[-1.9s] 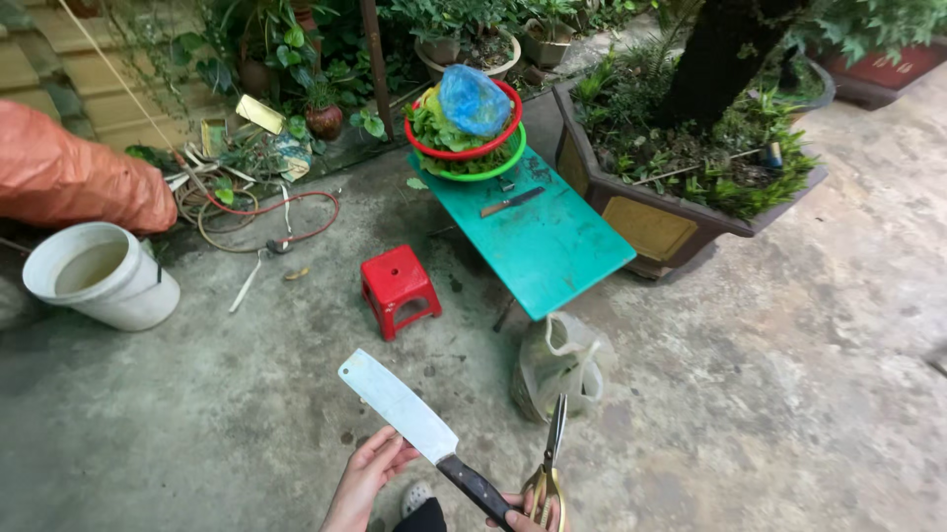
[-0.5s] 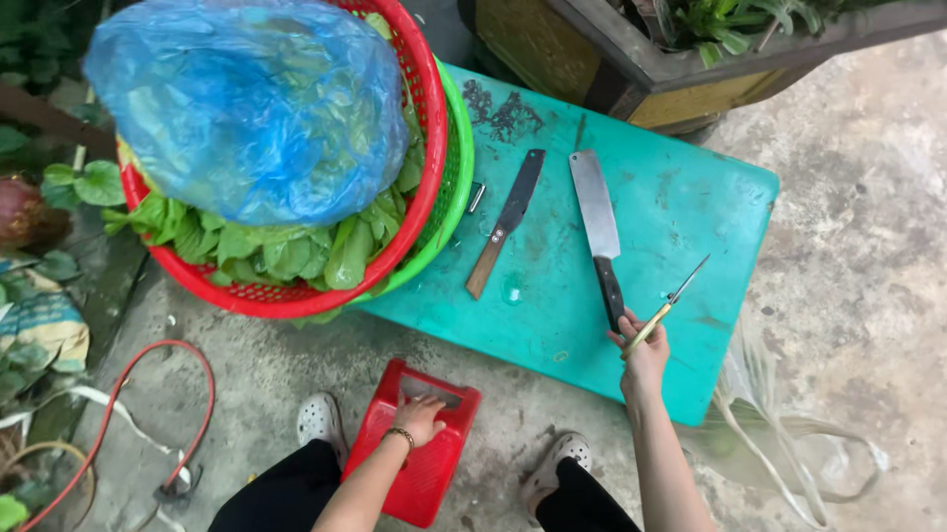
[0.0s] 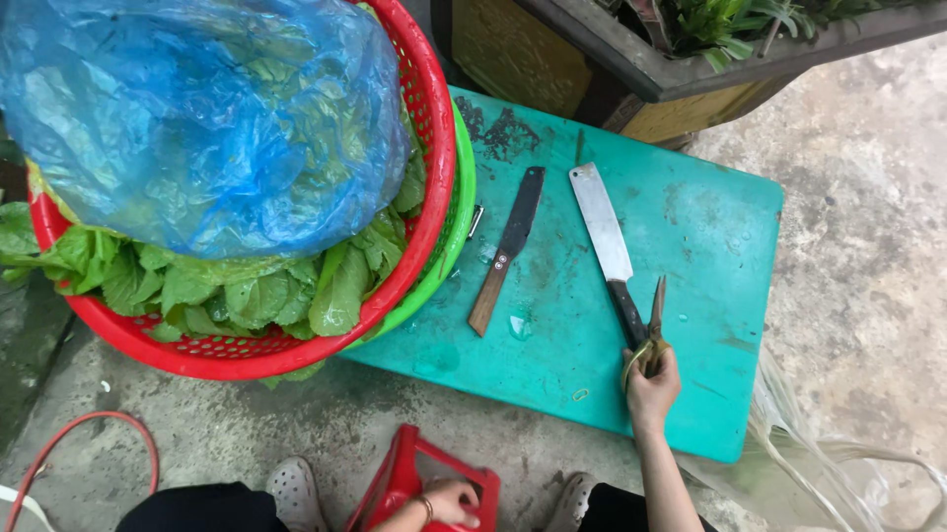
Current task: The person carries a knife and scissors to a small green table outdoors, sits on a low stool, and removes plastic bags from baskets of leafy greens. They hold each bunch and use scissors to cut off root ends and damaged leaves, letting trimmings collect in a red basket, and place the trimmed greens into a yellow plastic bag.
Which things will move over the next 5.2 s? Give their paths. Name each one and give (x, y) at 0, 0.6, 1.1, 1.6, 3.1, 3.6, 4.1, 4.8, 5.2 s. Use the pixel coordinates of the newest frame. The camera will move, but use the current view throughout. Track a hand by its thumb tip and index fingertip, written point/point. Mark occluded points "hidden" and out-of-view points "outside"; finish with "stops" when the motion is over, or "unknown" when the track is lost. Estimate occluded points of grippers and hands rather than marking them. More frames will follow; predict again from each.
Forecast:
gold-handled scissors: (653, 337) (662, 307) (668, 289) (684, 300) (476, 113) (526, 78) outside (722, 225) (621, 258)
red plastic stool: (429, 485) (469, 486) (463, 499) stops
blue plastic bag: (207, 121) (207, 121) (207, 121) (207, 121) (231, 156) (254, 136) outside (603, 298) (613, 295)
left hand: outside/(483, 493) (519, 511)/(524, 470) (425, 417)/(429, 383) (254, 217)/(113, 118) (244, 323)/(265, 307) (220, 264)/(221, 220) unknown
right hand: (628, 347)/(644, 351) (633, 324)/(655, 310) (639, 302)/(658, 303) (657, 310)/(666, 305) (423, 155)/(452, 126) (472, 146)/(493, 135) outside (660, 248)/(687, 231) (630, 283)/(649, 264)

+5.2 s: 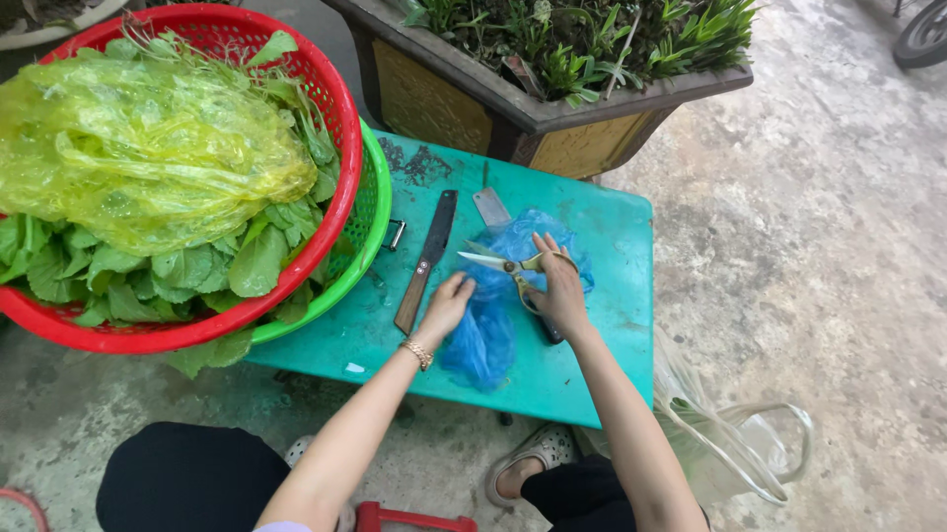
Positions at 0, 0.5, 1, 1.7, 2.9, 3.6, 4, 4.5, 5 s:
gold-handled scissors: (516, 267) (546, 241) (538, 288) (526, 271) (537, 298) (626, 291) (488, 236) (348, 167) (377, 176)
blue plastic bag: (506, 293) (475, 301) (462, 306) (452, 303) (468, 323) (466, 331) stops
red plastic basket: (170, 180) (170, 180) (170, 180) (170, 180) (170, 180) (170, 180) (170, 180) (152, 174) (143, 176)
left hand: (485, 275)/(484, 267) (475, 261)/(481, 237) (467, 338)/(483, 312) (477, 341)/(487, 311) (428, 361)/(434, 319) (449, 332)/(447, 285) (191, 326)/(213, 314) (36, 325)/(28, 317) (50, 280)/outside
right hand: (528, 289)/(537, 269) (539, 263)/(564, 259) (513, 307)/(527, 308) (510, 276)/(503, 280) (527, 320)/(550, 312) (610, 302)/(637, 307) (471, 255)/(474, 258) (332, 167)/(341, 180) (351, 205)/(356, 190)

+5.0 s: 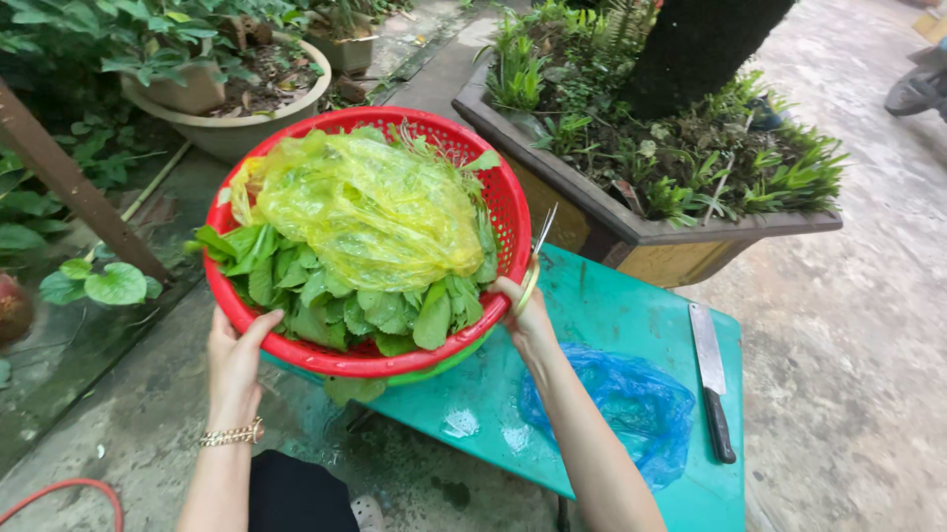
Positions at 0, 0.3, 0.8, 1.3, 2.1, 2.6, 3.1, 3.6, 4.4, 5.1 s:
gold-handled scissors: (533, 266) (661, 362) (793, 505) (761, 522) (673, 509) (720, 520) (687, 497) (723, 521) stops
yellow plastic bag: (363, 207) (363, 207) (363, 207) (363, 207) (363, 207) (625, 360) (650, 265) (639, 237) (807, 254) (468, 204)
red plastic basket: (367, 241) (503, 224) (687, 352) (653, 378) (600, 383) stops
green plastic basket: (422, 366) (422, 366) (383, 271) (390, 251) (382, 279) stops
bunch of leafy greens: hidden (333, 303) (365, 285) (363, 246) (368, 277) stops
left hand: (279, 308)/(244, 273) (324, 271)/(344, 246) (440, 348)/(433, 333) (321, 293)/(324, 290) (512, 373)/(526, 344) (666, 296)/(651, 288) (742, 176)/(711, 179) (733, 122)/(703, 131) (598, 321)/(597, 266) (450, 136)/(459, 115)
right hand: (493, 286)/(496, 273) (613, 349)/(618, 315) (744, 469)/(719, 440) (713, 497)/(711, 470) (628, 488)/(634, 479) (686, 502)/(666, 503) (669, 497)/(696, 498) (676, 413)/(701, 367) (830, 260)/(822, 238) (564, 260)/(569, 216)

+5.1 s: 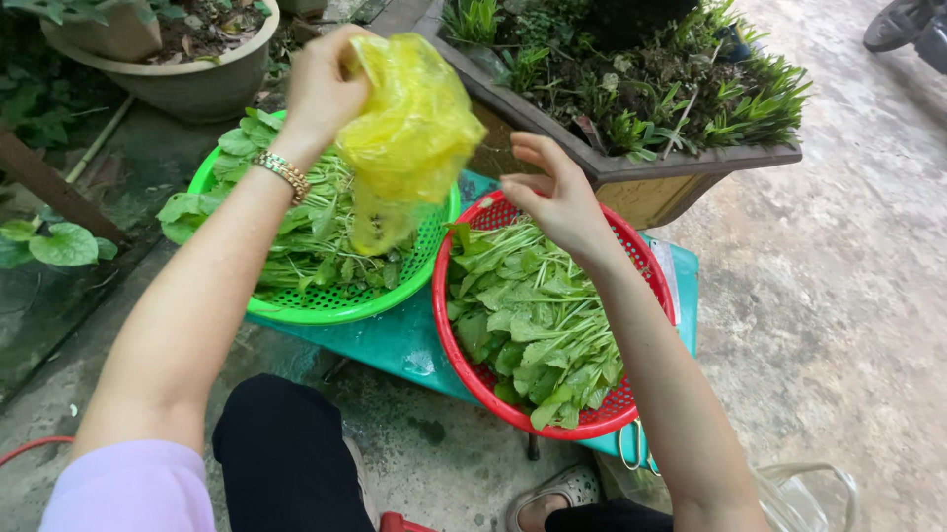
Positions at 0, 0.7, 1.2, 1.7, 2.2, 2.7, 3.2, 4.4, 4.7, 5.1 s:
yellow plastic bag: (407, 133) (318, 181) (310, 175) (528, 47) (775, 355) (701, 399) (699, 387) stops
bunch of leafy greens: (540, 318) (540, 318) (540, 318) (540, 318) (540, 318) (540, 318) (565, 311) (586, 281) (464, 144) (311, 169)
left hand: (379, 55)/(385, 30) (484, 245)/(486, 192) (390, 204)/(361, 120) outside (562, 272)/(564, 228) (476, 247)/(472, 221) (556, 264)/(533, 241) (569, 282)/(581, 222) (467, 137)/(497, 74) (308, 122)/(330, 120)
right hand: (506, 187)/(511, 142) (666, 355)/(660, 346) (615, 373)/(614, 357) (667, 300)/(690, 256) (789, 350)/(796, 336) (676, 400)/(724, 391) (598, 352)/(603, 357) (609, 319)/(616, 298) (514, 199)/(516, 176) (330, 176)/(368, 172)

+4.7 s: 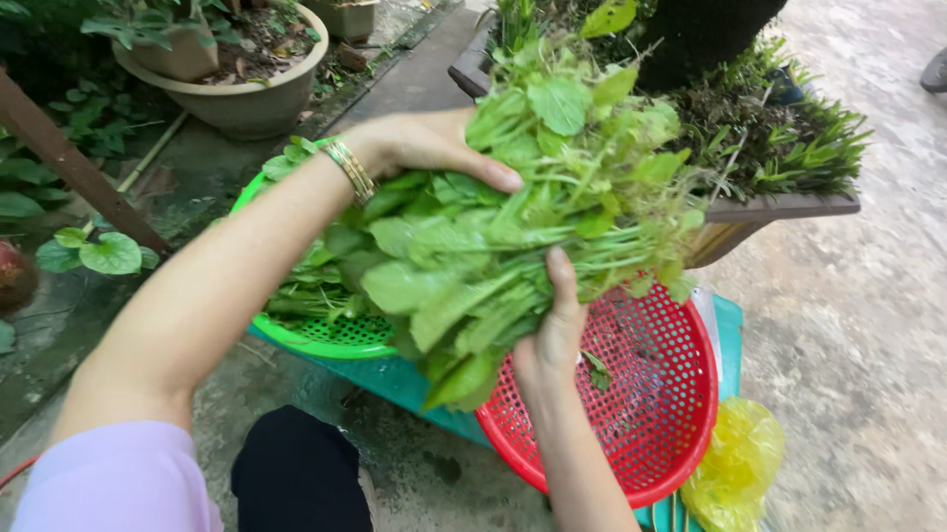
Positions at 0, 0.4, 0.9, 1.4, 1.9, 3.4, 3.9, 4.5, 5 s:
gold-handled scissors: (669, 510) (669, 510) (669, 510) (669, 510) (669, 510) (669, 522) (685, 523) (713, 494) (712, 513)
bunch of leafy greens: (518, 214) (356, 211) (355, 235) (368, 254) (368, 251) (349, 272) stops
left hand: (514, 195)/(545, 129) (355, 162)/(375, 157) (358, 176)/(341, 100) (374, 164)/(348, 130) (363, 152)/(344, 90) (548, 497)/(542, 458) (546, 507)/(546, 474) outside outside
right hand: (556, 254)/(556, 226) (372, 214)/(407, 208) (398, 260)/(395, 264) (438, 289)/(427, 284) (436, 328)/(445, 318) (637, 529)/(675, 517) (691, 517)/(676, 502) (724, 490)/(677, 478) (719, 523)/(693, 506)

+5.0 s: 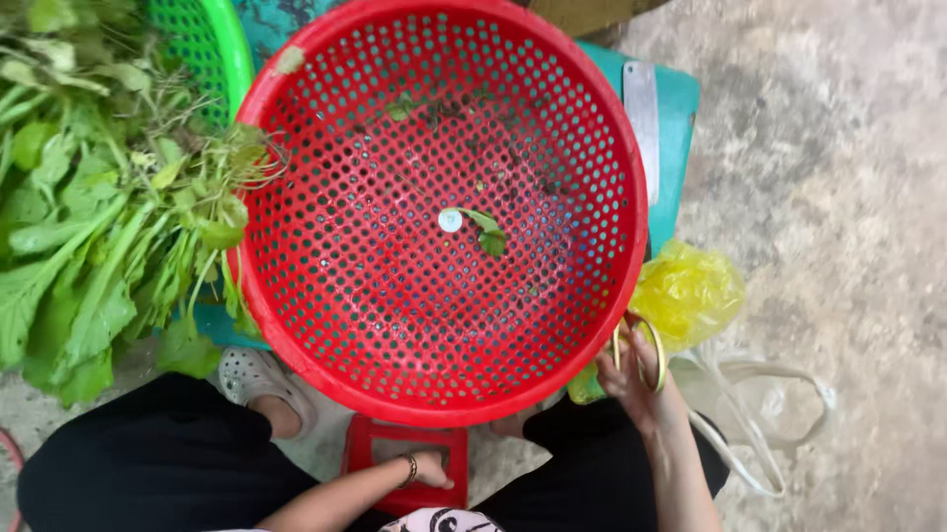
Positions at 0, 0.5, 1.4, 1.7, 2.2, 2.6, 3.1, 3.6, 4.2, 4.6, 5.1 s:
gold-handled scissors: (633, 343) (671, 355) (609, 328) (604, 333) (669, 298) (655, 288) (613, 338) (666, 411) (635, 404) (631, 387) (563, 346)
red plastic stool: (407, 461) (402, 507) stops
blue plastic bag: hidden hidden hidden hidden hidden (435, 362) (468, 498) (778, 397) (681, 100) (676, 116) (676, 116)
red plastic basket: (440, 214) (440, 214) (440, 214) (458, 221) (481, 212) (492, 192) (471, 244) stops
left hand: (466, 493)/(449, 465) (594, 414)/(594, 386) (416, 360)/(405, 354) (372, 348)/(369, 332) (458, 291)/(450, 262) (396, 384)/(396, 369) (436, 479)/(436, 467) (891, 238)/(900, 215) (679, 139)/(681, 98) (694, 234)/(723, 169) (251, 250)/(232, 230)
right hand: (644, 333)/(620, 315) (714, 372)/(632, 359) (589, 343)/(615, 318) (580, 328)/(594, 320) (625, 275)/(642, 261) (616, 264)/(627, 251) (586, 328)/(595, 309) (636, 400)/(643, 377) (595, 397)/(623, 376) (595, 400)/(626, 370) (565, 376)/(570, 330)

